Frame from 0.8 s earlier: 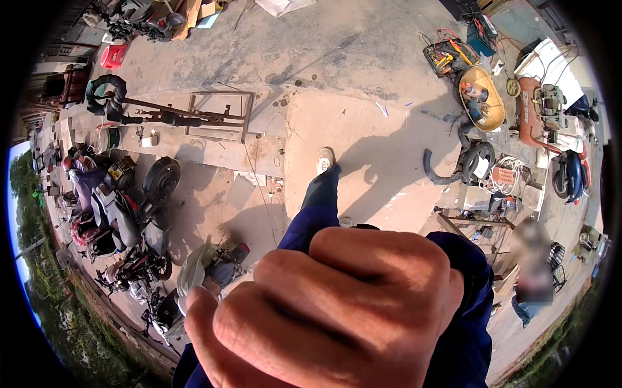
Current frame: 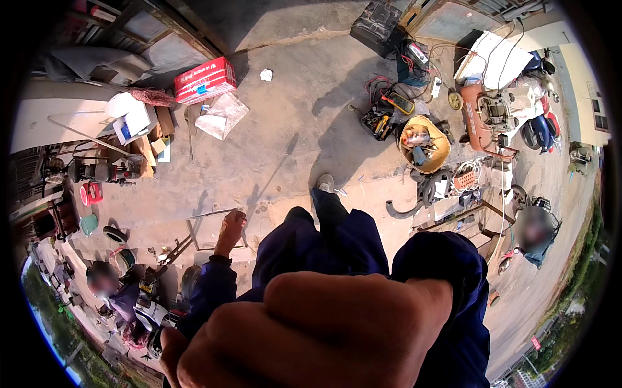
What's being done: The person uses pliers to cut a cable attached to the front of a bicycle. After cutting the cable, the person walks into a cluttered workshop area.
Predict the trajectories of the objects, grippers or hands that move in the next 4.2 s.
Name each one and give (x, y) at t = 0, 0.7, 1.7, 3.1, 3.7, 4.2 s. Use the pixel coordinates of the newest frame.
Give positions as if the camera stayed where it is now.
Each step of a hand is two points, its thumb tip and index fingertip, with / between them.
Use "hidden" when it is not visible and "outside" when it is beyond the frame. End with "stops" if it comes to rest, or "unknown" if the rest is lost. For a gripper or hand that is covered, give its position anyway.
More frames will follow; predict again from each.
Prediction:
left hand: (239, 217)/(243, 216) (186, 123)/(190, 128) outside unknown

